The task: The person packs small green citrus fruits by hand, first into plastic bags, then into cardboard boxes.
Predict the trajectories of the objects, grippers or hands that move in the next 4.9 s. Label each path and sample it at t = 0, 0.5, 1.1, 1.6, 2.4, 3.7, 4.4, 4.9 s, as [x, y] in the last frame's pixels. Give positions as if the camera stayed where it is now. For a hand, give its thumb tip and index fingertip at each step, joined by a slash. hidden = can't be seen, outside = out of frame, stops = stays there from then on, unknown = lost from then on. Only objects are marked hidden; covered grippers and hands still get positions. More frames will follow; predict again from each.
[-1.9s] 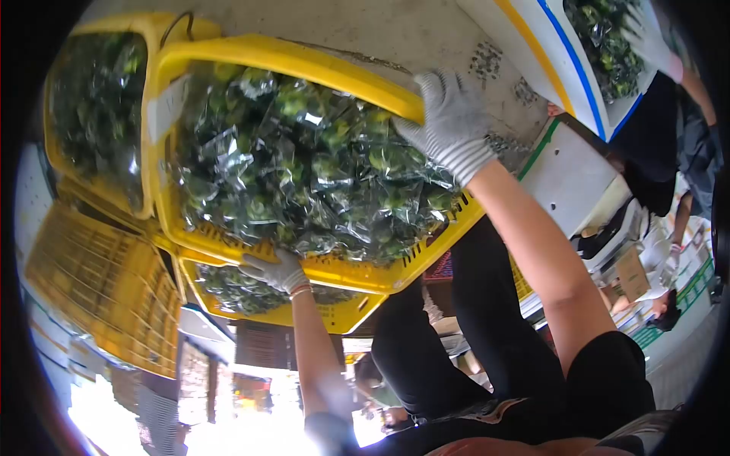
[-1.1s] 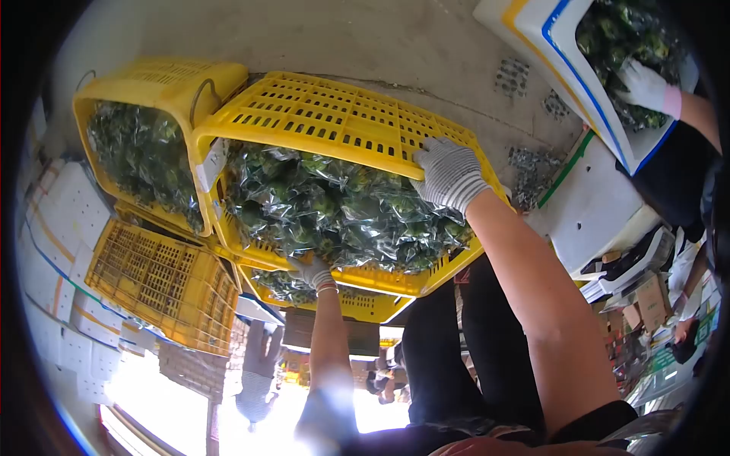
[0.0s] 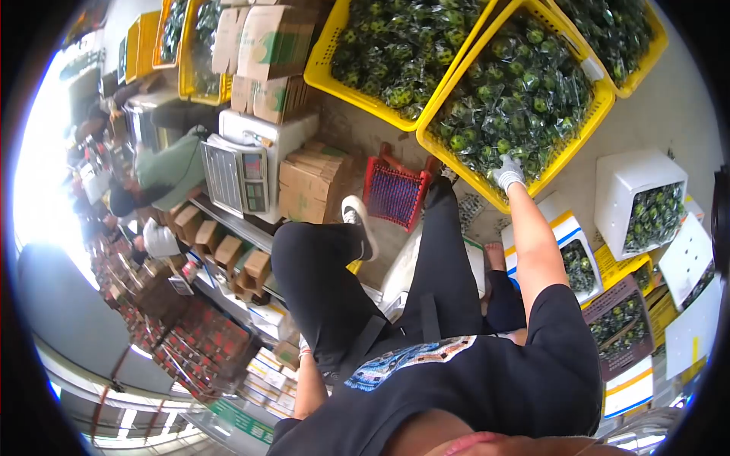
brown cardboard box with green print: [308, 188] [308, 188] [308, 188] [308, 188] [306, 186] [278, 214] [275, 210] [274, 217]
small red woven stool: [395, 192] [395, 192] [395, 192] [371, 180] hidden [349, 194] stops
left hand: [312, 326]/[306, 321] [308, 307]/[305, 300] [262, 203]/[268, 192] [365, 182]/[362, 178] [298, 208]/[301, 205] [280, 233]/[275, 228] [284, 229]/[273, 231] [283, 240]/[284, 225]
right hand: [495, 170]/[504, 154] [471, 192]/[473, 184] [426, 144]/[434, 133] [392, 117]/[391, 96] [284, 192]/[274, 179] [278, 194]/[268, 181] [266, 202]/[258, 190] [271, 211]/[267, 208]

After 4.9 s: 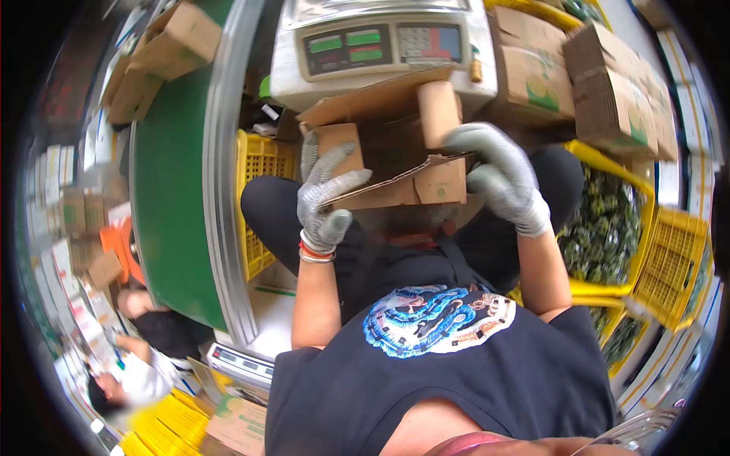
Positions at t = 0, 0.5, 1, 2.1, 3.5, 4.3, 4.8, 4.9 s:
brown cardboard box with green print: [386, 142] [366, 147] [390, 137] [412, 150] [418, 134] [395, 156] [393, 152] [390, 150]
left hand: [347, 205]/[362, 174] [321, 151]/[297, 133] [329, 151]/[303, 132] [352, 157]/[336, 93] [329, 151]/[297, 95] [324, 141]/[314, 123] [244, 148]/[236, 139] [257, 140]/[226, 123]
right hand: [459, 158]/[462, 141] [410, 103]/[391, 61] [353, 124]/[347, 112] [487, 109]/[490, 114] [602, 119]/[610, 84] [456, 133]/[448, 102] [464, 115]/[445, 100] [462, 114]/[443, 99]

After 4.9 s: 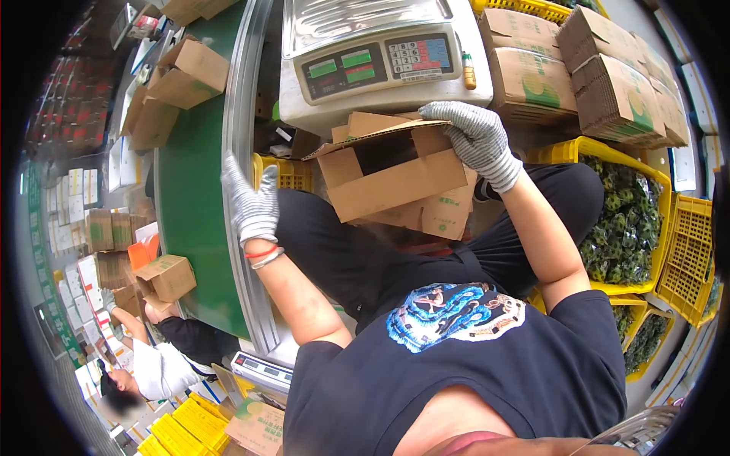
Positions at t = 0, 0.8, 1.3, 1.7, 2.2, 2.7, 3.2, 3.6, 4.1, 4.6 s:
brown cardboard box with green print: [388, 165] [503, 189] [486, 164] [558, 110] [627, 274] [615, 290] [608, 261] [611, 241] [610, 177] [608, 227]
handful of bagged green citrus: hidden hidden hidden hidden [602, 320] [610, 376] [624, 281] [625, 237] [618, 175] [608, 232]
left hand: [264, 165]/[236, 152] [425, 197]/[430, 130] [422, 191]/[421, 109] [509, 109]/[507, 90] [648, 255]/[640, 252] [629, 258]/[624, 262] [610, 226]/[609, 234] [609, 205]/[609, 211] [593, 169]/[599, 173] [602, 198]/[607, 202]
right hand: [451, 125]/[428, 113] [490, 162]/[502, 128] [576, 224]/[592, 224] [593, 252]/[610, 251] [594, 306]/[601, 314] [618, 370]/[623, 374] [623, 334]/[644, 324] [636, 331]/[637, 326] [571, 319]/[583, 314] [549, 331]/[574, 318]

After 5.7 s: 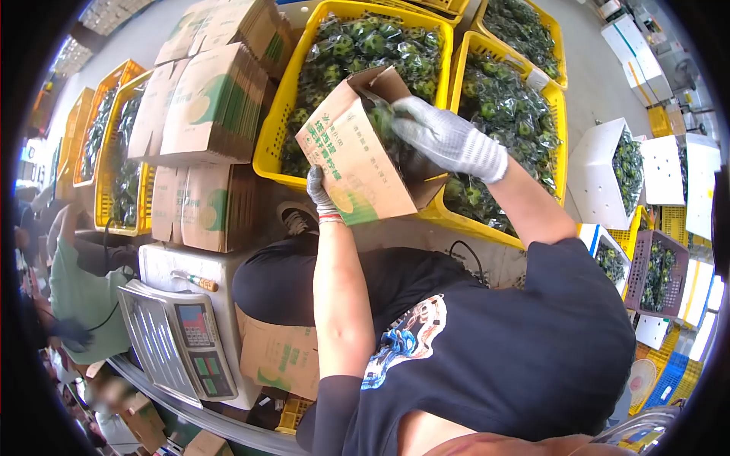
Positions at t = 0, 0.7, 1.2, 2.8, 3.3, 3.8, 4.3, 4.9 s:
brown cardboard box with green print: [367, 146] [175, 245] [232, 351] [147, 401] [150, 409] [153, 416] [143, 397] outside
handful of bagged green citrus: [394, 128] [123, 211] [226, 356] [139, 398] hidden hidden hidden hidden
handful of bagged green citrus: hidden [367, 142] [229, 238] hidden hidden hidden hidden hidden
left hand: [314, 168]/[332, 143] [203, 230]/[206, 199] [230, 361]/[214, 330] [204, 430]/[199, 428] [206, 425]/[196, 431] [153, 417]/[145, 417] [144, 403]/[140, 394] outside
right hand: [399, 126]/[397, 103] [375, 148]/[377, 140] [245, 273]/[211, 208] unknown

